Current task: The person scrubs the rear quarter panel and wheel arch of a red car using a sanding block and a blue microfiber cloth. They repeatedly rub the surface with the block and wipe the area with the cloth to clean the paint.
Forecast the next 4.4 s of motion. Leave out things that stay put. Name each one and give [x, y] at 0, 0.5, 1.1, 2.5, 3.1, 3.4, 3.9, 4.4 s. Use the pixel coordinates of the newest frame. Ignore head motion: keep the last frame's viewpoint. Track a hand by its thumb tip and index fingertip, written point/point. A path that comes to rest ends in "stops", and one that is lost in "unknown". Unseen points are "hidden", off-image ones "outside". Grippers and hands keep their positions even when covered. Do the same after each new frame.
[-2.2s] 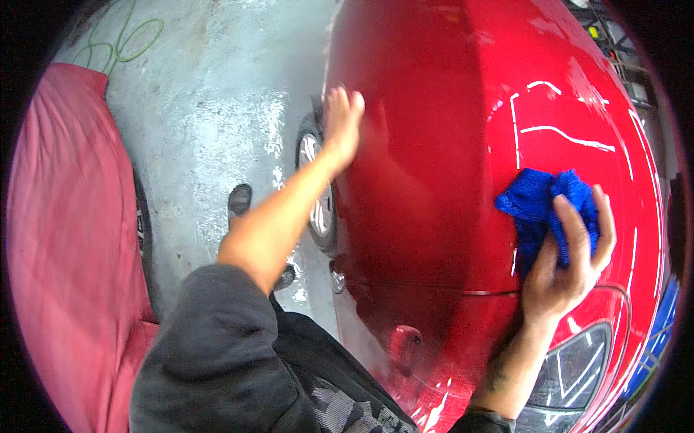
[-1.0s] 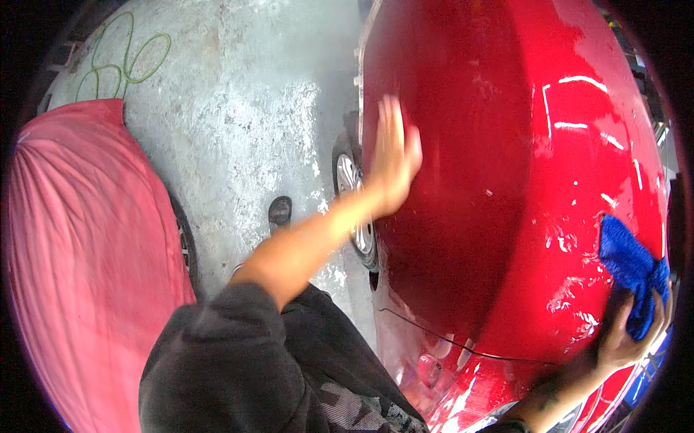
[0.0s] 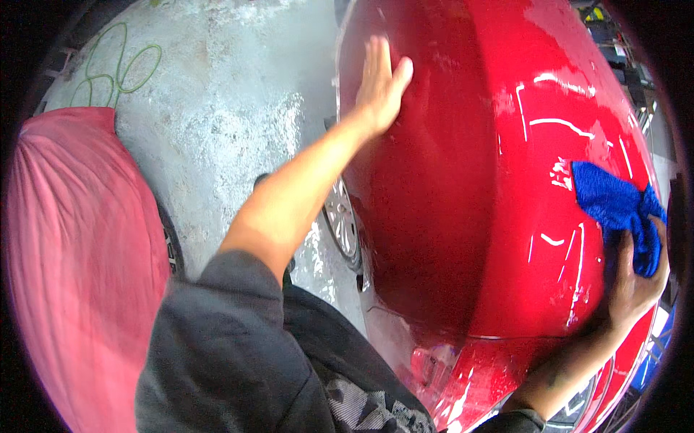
left hand: [410, 71]/[382, 44] [428, 44]/[401, 22] [468, 255]/[450, 191] [503, 210]/[482, 120] outside outside outside [436, 38]/[398, 16]
right hand: [632, 231]/[650, 217] [634, 223]/[652, 206] [622, 225]/[645, 210] [622, 231]/[646, 218] [617, 225]/[641, 212] [615, 232]/[640, 220] [613, 240]/[635, 230] [615, 243]/[638, 231]

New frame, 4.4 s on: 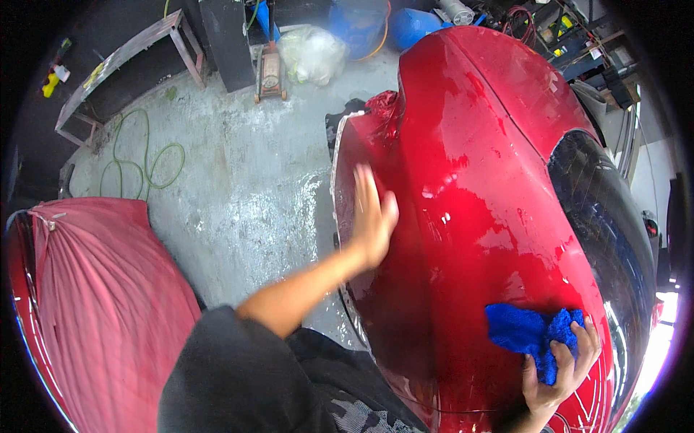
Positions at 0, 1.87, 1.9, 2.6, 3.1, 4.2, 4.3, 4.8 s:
blue microfiber cloth: [536, 336] [535, 329] [534, 328] [536, 332] [543, 328] [543, 356] [543, 352] [541, 345]
grey sandpaper sanding block: hidden hidden hidden [382, 338] hidden [353, 212] [352, 258] [361, 210]
left hand: [392, 196]/[362, 170] [402, 205]/[372, 172] [397, 189]/[367, 159] [400, 369]/[386, 332] [386, 330]/[367, 298] [370, 237]/[349, 195] [365, 290]/[354, 248] [381, 229]/[358, 194]
right hand: [535, 355]/[558, 346] [552, 343]/[564, 329] [556, 341]/[567, 327] [558, 344]/[570, 322] [564, 341]/[579, 320] [557, 354]/[574, 337] [561, 352]/[576, 337] [550, 364]/[576, 343]

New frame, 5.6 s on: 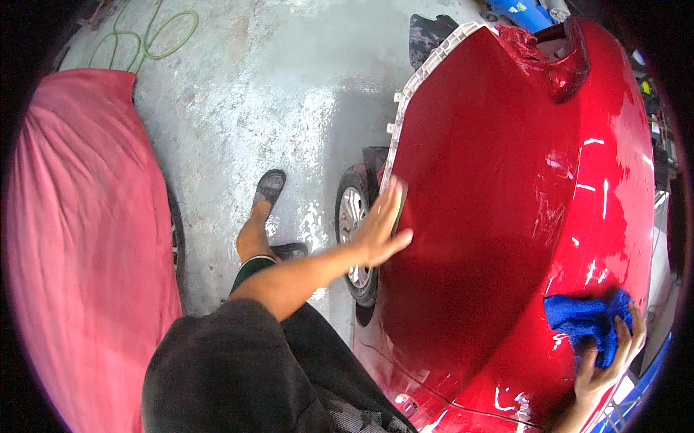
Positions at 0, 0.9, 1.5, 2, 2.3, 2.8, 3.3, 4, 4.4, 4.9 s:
blue microfiber cloth: [591, 323] [625, 270] [626, 263] [624, 267] [621, 270] [620, 271] [624, 287] [656, 230] [659, 177] hidden
grey sandpaper sanding block: [398, 204] [459, 105] [491, 84] [494, 94] [485, 210] [486, 298] [489, 325] [615, 124] [611, 49] [592, 19]
left hand: [416, 226]/[400, 175] [483, 142]/[454, 87] [527, 113]/[478, 72] [527, 119]/[479, 75] [498, 266]/[483, 198] [481, 342]/[484, 292] [480, 363]/[491, 322] [610, 186]/[615, 117] [622, 90]/[610, 45] [607, 50]/[588, 12]
right hand: [604, 336]/[627, 312] [636, 294]/[651, 268] [629, 297]/[646, 266] [630, 299]/[646, 269] [635, 291]/[649, 261] [635, 275]/[654, 251] [629, 283]/[640, 261] [630, 251]/[651, 213] [637, 180]/[649, 177] [644, 113]/[652, 122]

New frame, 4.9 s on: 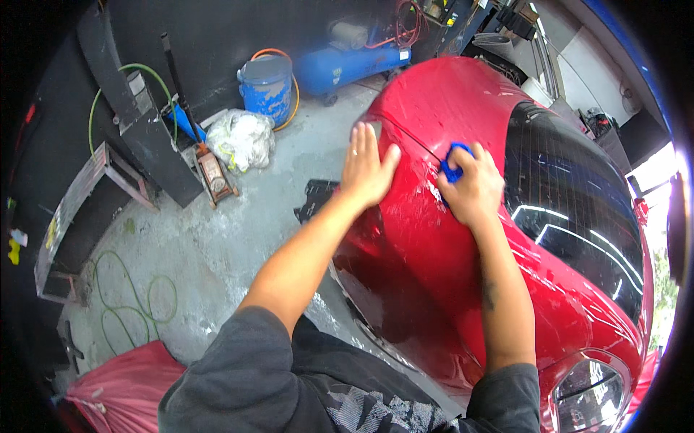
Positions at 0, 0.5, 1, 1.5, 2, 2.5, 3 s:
blue microfiber cloth: [457, 161] [438, 122] [444, 135] [451, 152] [435, 115] [425, 102] [390, 130]
grey sandpaper sanding block: [370, 134] [380, 140] [381, 141] [374, 150] [328, 223] [205, 244] [328, 142]
left hand: [396, 150]/[364, 125] [372, 188]/[391, 138] [378, 150]/[404, 114] [426, 175]/[492, 159] [423, 128]/[452, 124] [402, 114]/[440, 113] [373, 137]/[398, 140]
right hand: [446, 173]/[457, 166] [423, 131]/[450, 127] [425, 168]/[458, 158] [379, 154]/[399, 155] [317, 231]/[318, 246] [217, 231]/[217, 247] [329, 134]/[336, 155]

